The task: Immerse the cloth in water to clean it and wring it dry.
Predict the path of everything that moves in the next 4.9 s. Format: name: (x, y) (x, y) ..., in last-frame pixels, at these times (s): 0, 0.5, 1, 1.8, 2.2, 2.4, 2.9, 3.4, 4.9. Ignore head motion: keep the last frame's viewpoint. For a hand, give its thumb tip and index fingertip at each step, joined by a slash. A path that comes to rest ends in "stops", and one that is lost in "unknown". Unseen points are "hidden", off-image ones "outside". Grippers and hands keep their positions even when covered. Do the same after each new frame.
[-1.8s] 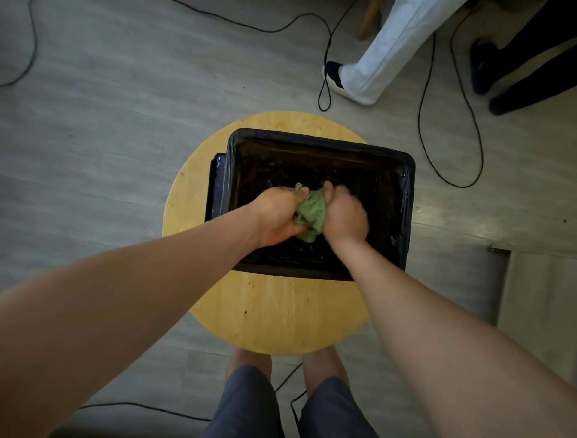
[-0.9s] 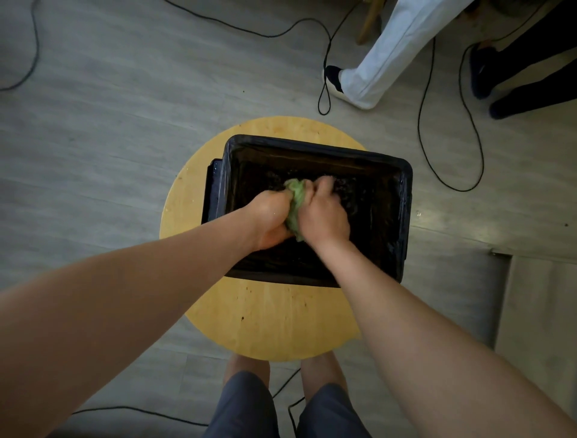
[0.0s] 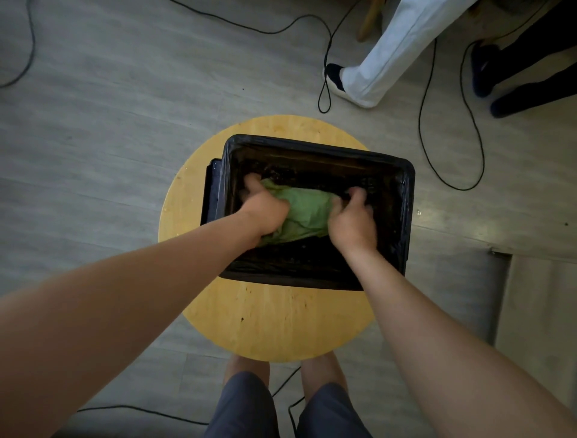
green cleaning cloth: (300, 213) (283, 216) (303, 211) (288, 214) (299, 194) (298, 212) (285, 217) (302, 214) (310, 215)
left hand: (284, 198)/(258, 176) (295, 199)/(301, 209) (280, 189)/(281, 192) (284, 194)/(294, 207) (290, 195)/(303, 201) (290, 207)/(301, 207) (294, 191)/(307, 205) (292, 199)/(301, 206) (303, 180)/(310, 190)
right hand: (340, 196)/(350, 194) (292, 193)/(283, 214) (344, 191)/(351, 195) (302, 200)/(300, 208) (295, 187)/(286, 218) (316, 179)/(315, 197) (290, 194)/(279, 222) (335, 185)/(341, 192) (313, 186)/(316, 221)

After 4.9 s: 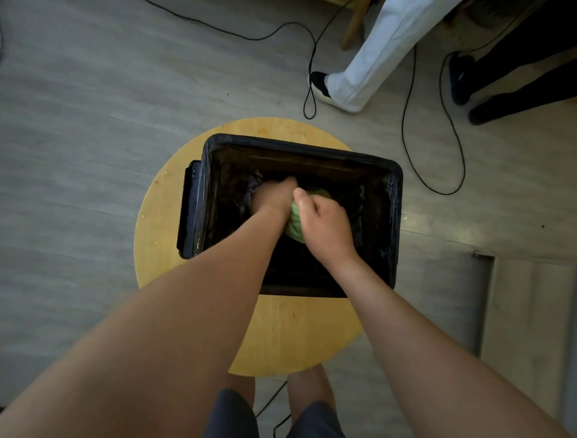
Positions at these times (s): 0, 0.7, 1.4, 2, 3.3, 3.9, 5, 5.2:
green cleaning cloth: (297, 219) (298, 219) (289, 218) (304, 213) (295, 205) (298, 202) (308, 221) (306, 220)
left hand: (289, 183)/(296, 193) (306, 190)/(298, 194) (288, 178)/(306, 200) (322, 219)/(322, 210) (308, 211)/(310, 197) (313, 225)/(296, 178) (297, 227)/(285, 232) (284, 215)/(288, 203)
right hand: (299, 189)/(303, 225) (317, 198)/(312, 200) (304, 183)/(288, 202) (324, 184)/(305, 195) (307, 214)/(313, 215) (306, 222)/(309, 187) (301, 235)/(317, 230) (302, 240)/(309, 242)

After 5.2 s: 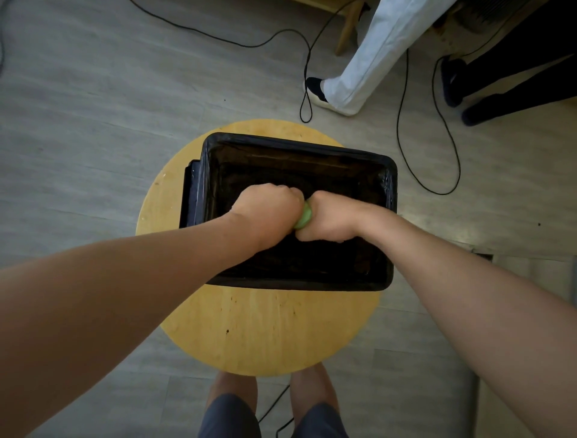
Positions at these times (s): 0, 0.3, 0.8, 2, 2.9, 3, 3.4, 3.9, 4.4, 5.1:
green cleaning cloth: (304, 216) (293, 206) (298, 209) (308, 222) (304, 210) (306, 218) (302, 216) (305, 215) (405, 228) outside
left hand: (283, 212)/(286, 201) (283, 232)/(276, 225) (294, 244)/(274, 230) (312, 252)/(312, 242) (295, 241)/(291, 233) (300, 255)/(298, 246) (290, 218)/(280, 226) (289, 206)/(282, 208) (399, 266)/(389, 214) outside
right hand: (300, 236)/(307, 237) (297, 227)/(291, 176) (313, 213)/(321, 205) (313, 221)/(288, 178) (311, 233)/(304, 182) (308, 238)/(304, 180) (310, 216)/(309, 214) (311, 218)/(310, 224) (418, 233)/(399, 207) outside

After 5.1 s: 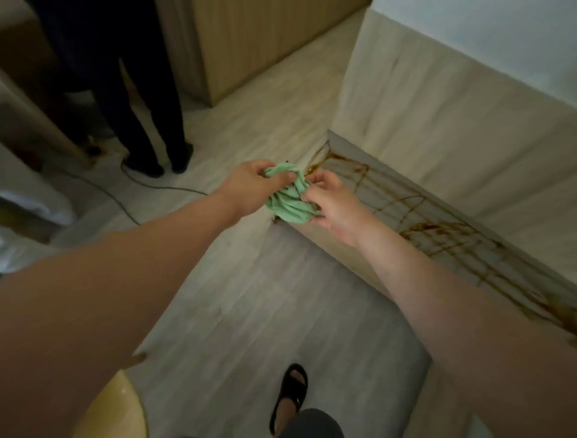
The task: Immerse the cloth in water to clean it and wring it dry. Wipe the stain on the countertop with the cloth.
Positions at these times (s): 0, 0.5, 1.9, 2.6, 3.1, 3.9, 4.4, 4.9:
green cleaning cloth: (289, 195) (379, 101) (411, 16) (400, 6) (345, 72) (354, 77) (327, 130) (305, 180)
left hand: (296, 176)/(284, 185) (391, 63)/(384, 81) outside outside (341, 42)/(337, 56) (342, 54)/(336, 55) (318, 108)/(316, 114) (295, 178)/(302, 172)
right hand: (301, 196)/(304, 186) (403, 101)/(407, 101) (421, 25)/(420, 36) outside (377, 74)/(376, 81) (387, 84)/(389, 88) (347, 143)/(345, 140) (308, 186)/(314, 180)

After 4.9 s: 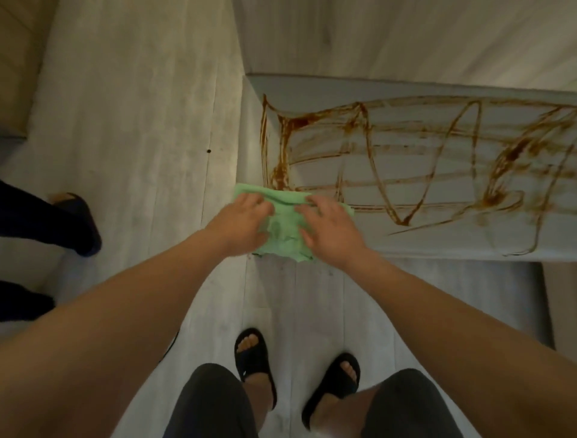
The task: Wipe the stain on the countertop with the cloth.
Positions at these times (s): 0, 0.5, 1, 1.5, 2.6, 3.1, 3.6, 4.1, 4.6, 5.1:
green cleaning cloth: (287, 222) (291, 169) (282, 186) (328, 150) (296, 144) (370, 138) (403, 151) (394, 125) (401, 188) (483, 229)
left hand: (268, 232)/(270, 208) (281, 187)/(281, 152) (236, 166)/(238, 170) (272, 197)/(246, 152) (270, 195)/(249, 155) (271, 199)/(255, 176) (311, 184)/(312, 135) (311, 183)/(313, 130) (309, 184)/(310, 133) (397, 185)/(384, 164)
right hand: (302, 232)/(301, 209) (291, 190)/(286, 161) (274, 212)/(258, 189) (298, 148)/(310, 115) (277, 157)/(265, 135) (336, 131)/(348, 108) (376, 153)/(380, 125) (370, 125)/(372, 100) (370, 187)/(376, 155) (454, 220)/(472, 195)

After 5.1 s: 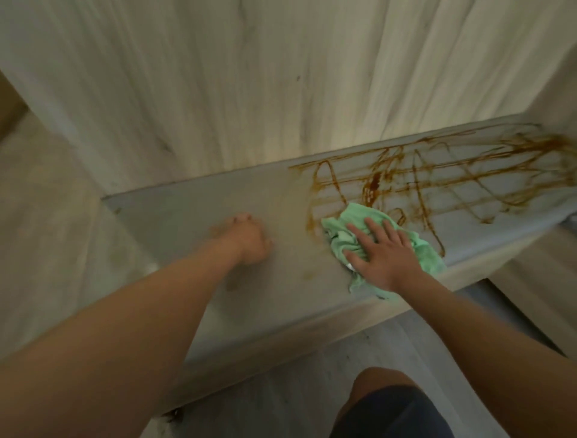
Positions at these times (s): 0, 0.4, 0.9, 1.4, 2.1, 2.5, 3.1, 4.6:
green cleaning cloth: (377, 248) (355, 236) (331, 191) (326, 177) (324, 240) (385, 248) (420, 225) (376, 171)
left hand: (270, 239)/(255, 226) (284, 219)/(272, 205) (284, 219)/(272, 203) (284, 220)/(272, 204) (284, 222)/(272, 205) (285, 222)/(271, 206) (349, 208)/(335, 192) (354, 215)/(343, 198)
right hand: (345, 251)/(349, 223) (324, 245)/(321, 218) (300, 183)/(313, 171) (297, 177)/(304, 163) (301, 254)/(296, 230) (376, 263)/(373, 241) (398, 227)/(395, 202) (358, 176)/(353, 161)

